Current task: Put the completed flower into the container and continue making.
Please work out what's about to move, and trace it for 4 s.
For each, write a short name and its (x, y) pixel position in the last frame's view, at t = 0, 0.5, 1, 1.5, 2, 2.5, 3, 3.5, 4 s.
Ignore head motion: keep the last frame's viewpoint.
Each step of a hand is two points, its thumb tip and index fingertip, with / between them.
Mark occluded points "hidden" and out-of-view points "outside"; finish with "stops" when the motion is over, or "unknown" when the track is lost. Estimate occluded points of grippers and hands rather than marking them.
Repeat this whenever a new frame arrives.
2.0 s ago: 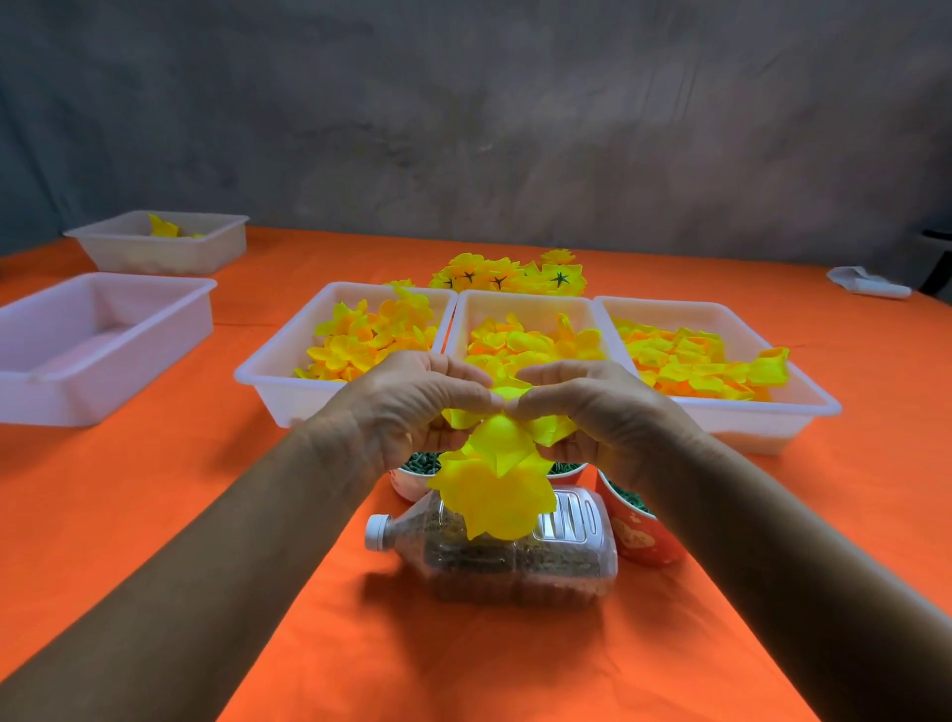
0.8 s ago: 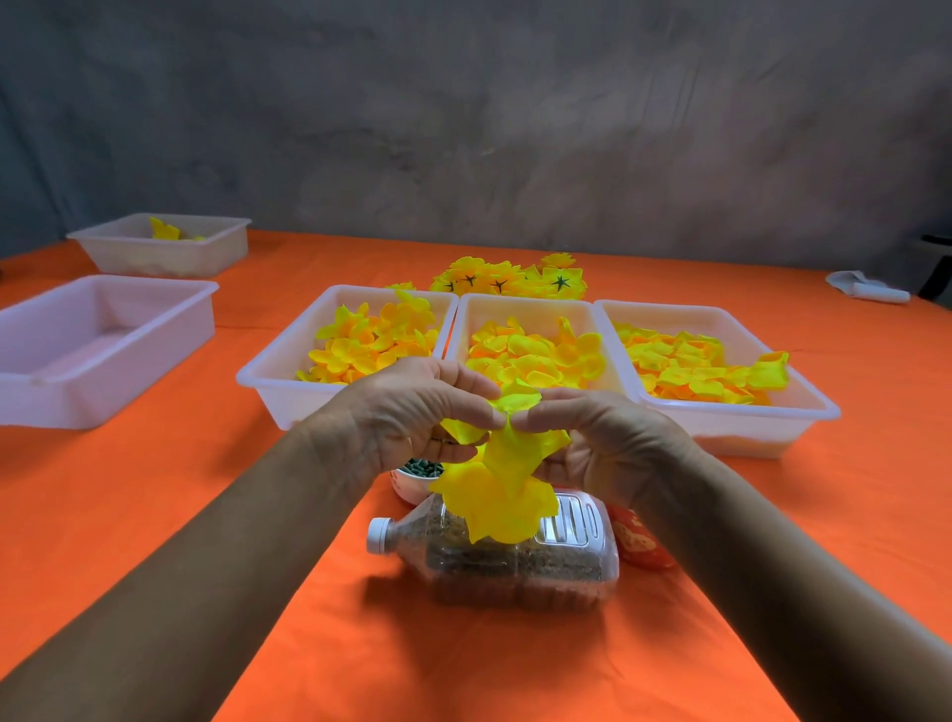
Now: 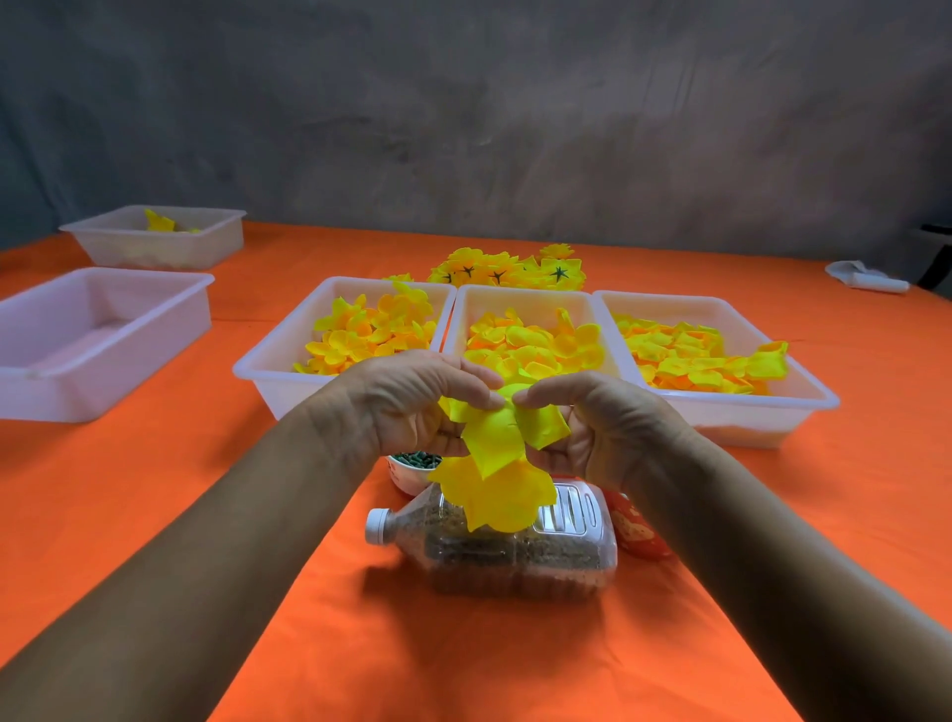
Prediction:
yellow fabric petal layer: (504, 421) (503, 424) (504, 435) (505, 436) (504, 431) (504, 446) (501, 458) (501, 458) (500, 471)
left hand: (499, 409)/(505, 386) (501, 412)/(502, 391) (496, 423)/(500, 397) (492, 422)/(487, 397) (494, 417)/(486, 401) (497, 439)/(490, 407) (495, 450)/(489, 421) (499, 444)/(489, 421) (498, 459)/(482, 431)
right hand: (503, 408)/(509, 397) (504, 412)/(512, 400) (507, 426)/(507, 410) (502, 432)/(511, 408) (505, 428)/(514, 410) (503, 440)/(509, 415) (502, 453)/(513, 425) (502, 456)/(512, 432) (500, 465)/(515, 448)

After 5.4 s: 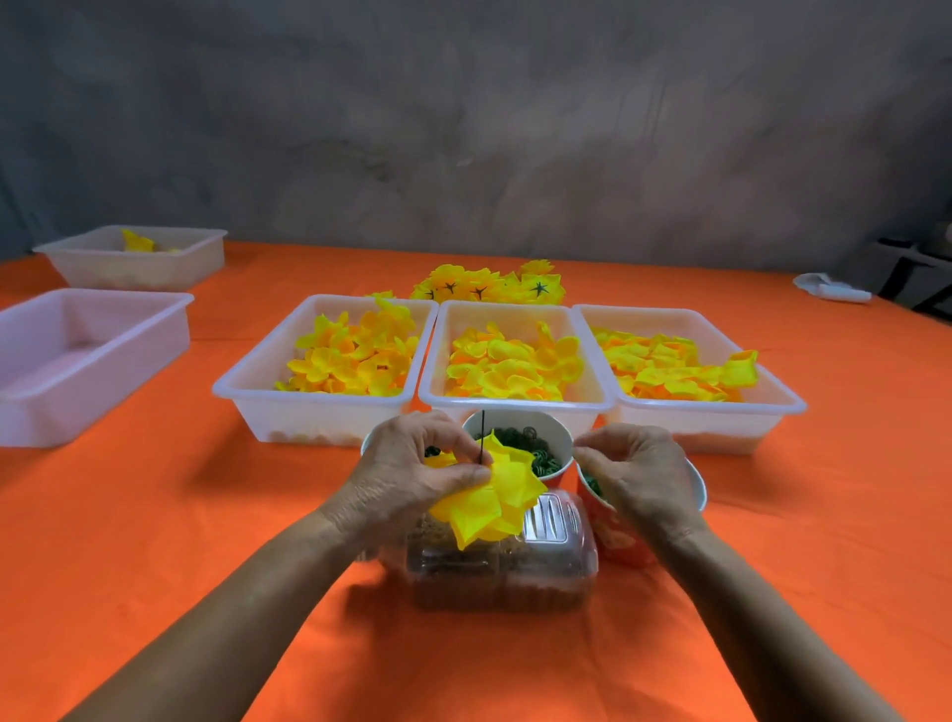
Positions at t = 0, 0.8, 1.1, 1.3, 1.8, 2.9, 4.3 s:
green star-shaped calyx: hidden hidden hidden hidden (616, 440) (485, 406) (481, 454)
left hand: (493, 472)/(493, 462) (495, 472)/(492, 464) (493, 473)/(492, 465) (494, 473)/(491, 465) (494, 473)/(491, 463) (490, 444)/(490, 438) (481, 461)/(481, 447)
right hand: (571, 451)/(565, 453) (619, 488)/(612, 486) (634, 483)/(622, 468) (639, 479)/(625, 464) (619, 447)/(627, 446) (486, 404)/(483, 396) (509, 474)/(482, 453)

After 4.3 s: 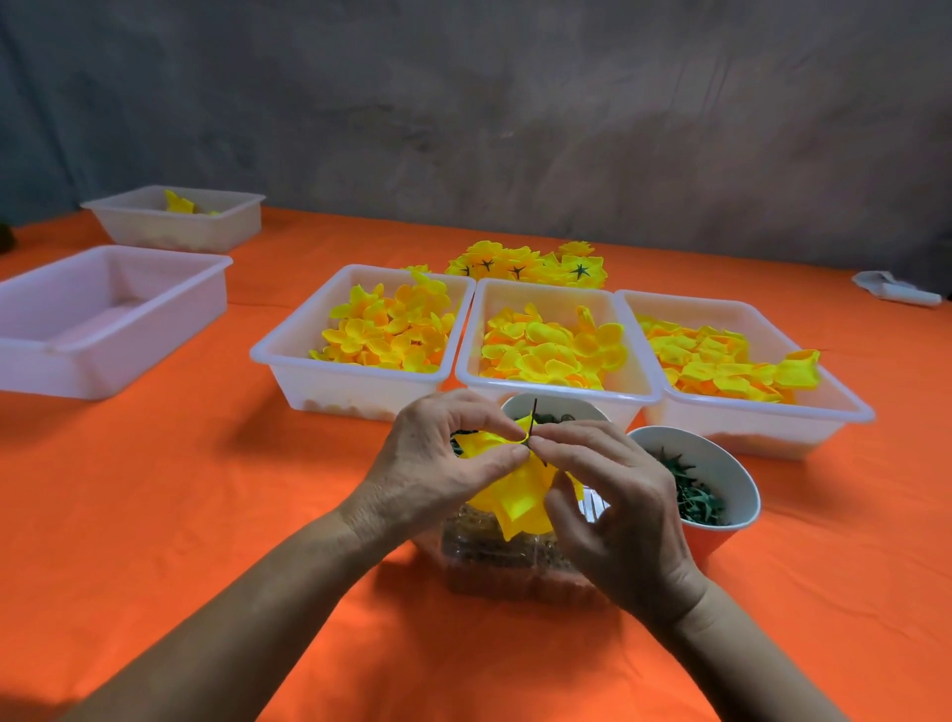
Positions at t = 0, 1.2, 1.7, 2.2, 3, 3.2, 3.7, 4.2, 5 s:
green star-shaped calyx: (528, 442) (525, 456) (523, 464) (525, 463) (522, 464) (522, 468) (525, 452) (524, 452) (521, 466)
left hand: (527, 450)/(527, 435) (525, 446)/(527, 435) (527, 460)/(523, 454) (515, 454)/(520, 434) (521, 464)/(518, 460) (520, 468)/(521, 461) (526, 482)/(519, 461) (521, 472)/(524, 448) (545, 422)/(539, 424)
right hand: (558, 466)/(529, 441) (522, 444)/(522, 437) (517, 453)/(520, 452) (532, 450)/(525, 436) (521, 462)/(527, 456) (522, 465)/(525, 459) (502, 453)/(517, 455) (509, 451)/(517, 454) (515, 447)/(520, 451)

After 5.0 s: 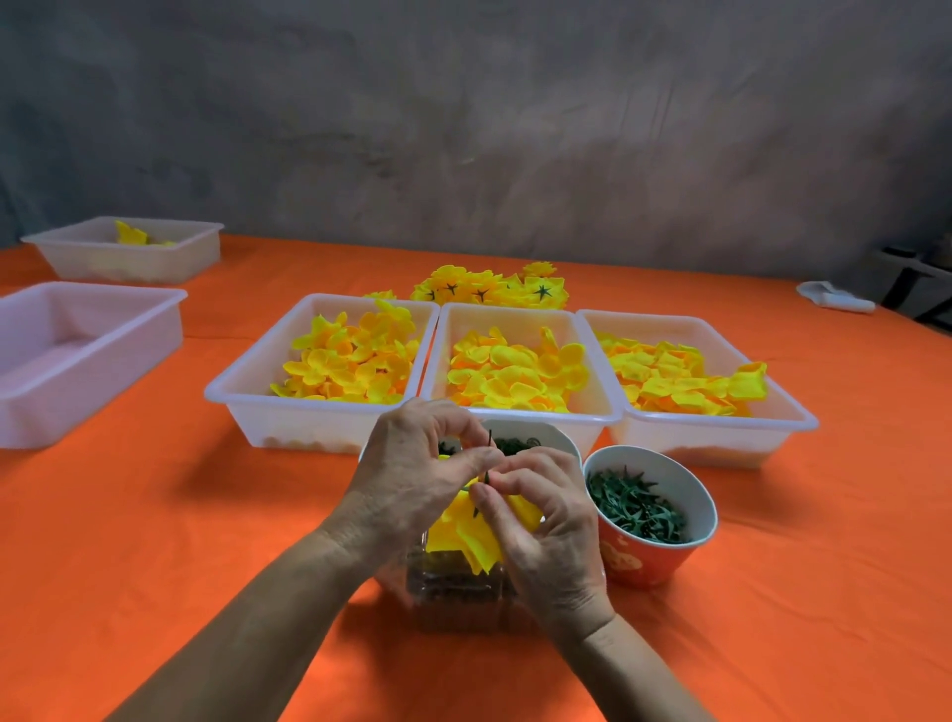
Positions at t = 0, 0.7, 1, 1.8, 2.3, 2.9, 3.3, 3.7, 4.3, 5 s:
left hand: (503, 454)/(495, 458) (508, 447)/(496, 454) (507, 448)/(496, 455) (506, 451)/(492, 458) (505, 452)/(493, 459) (503, 450)/(489, 457) (505, 449)/(490, 458) (512, 449)/(492, 456) (468, 428)/(466, 445) (420, 510)/(437, 495)
right hand: (475, 480)/(481, 484) (470, 473)/(486, 497) (469, 474)/(483, 497) (461, 504)/(469, 487) (463, 494)/(477, 486) (469, 488)/(479, 489) (476, 491)/(475, 481) (476, 491)/(479, 490) (474, 474)/(478, 476) (482, 463)/(499, 479)

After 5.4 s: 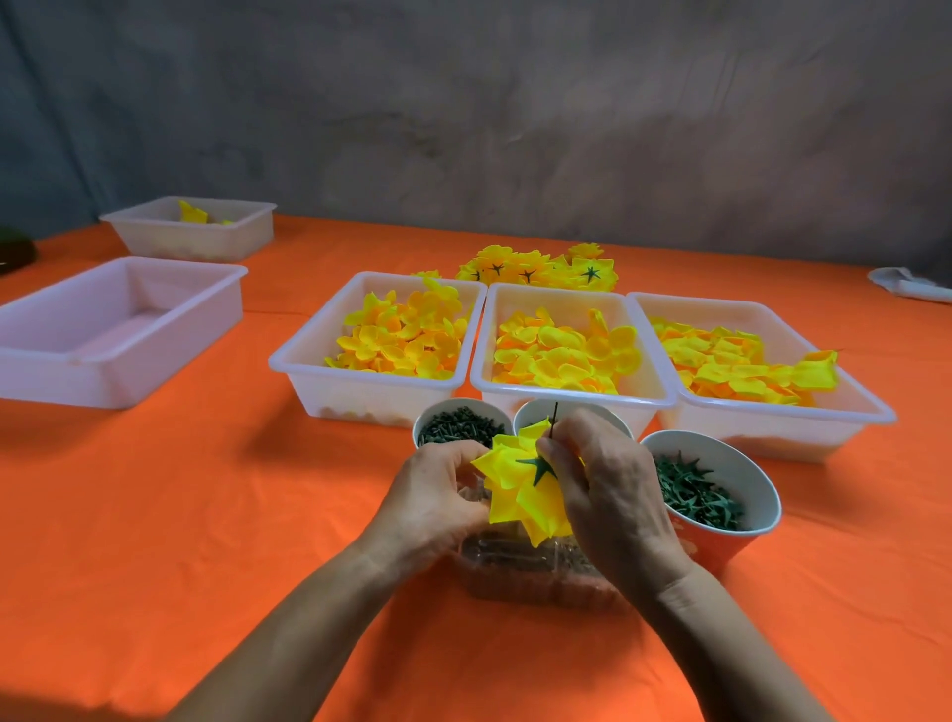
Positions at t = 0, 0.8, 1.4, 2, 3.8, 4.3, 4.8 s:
yellow artificial rose: (531, 481) (538, 478) (545, 423) (690, 319) (599, 344) (603, 336) (587, 343)
green star-shaped calyx: (541, 466) (542, 461) (550, 404) hidden hidden hidden hidden
left hand: (508, 505)/(517, 482) (540, 521)/(540, 487) (544, 492)/(538, 470) (551, 383)/(541, 352) (550, 258)/(556, 269) (592, 268)/(566, 279) (552, 303)/(541, 310)
right hand: (544, 438)/(559, 457) (533, 456)/(532, 454) (551, 390)/(549, 397) (687, 326)/(675, 314) unknown

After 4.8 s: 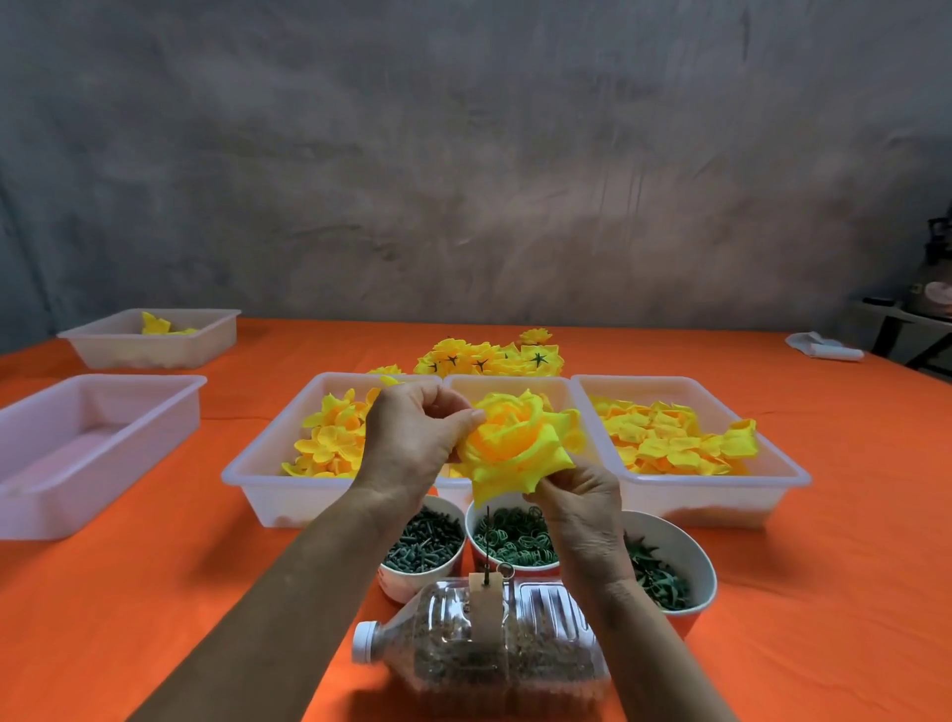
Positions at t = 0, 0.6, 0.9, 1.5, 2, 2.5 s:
yellow artificial rose: (515, 444) (508, 423) (509, 409) (510, 381) (501, 351) (487, 324)
left hand: (482, 408)/(472, 416) (473, 402)/(465, 410) (485, 402)/(468, 402) (445, 374)/(449, 386) (445, 381)/(450, 388) (444, 372)/(451, 379)
right hand: (503, 463)/(501, 456) (501, 440)/(501, 427) (505, 424)/(503, 414) (504, 405)/(506, 401) (497, 375)/(497, 369) (486, 345)/(490, 340)

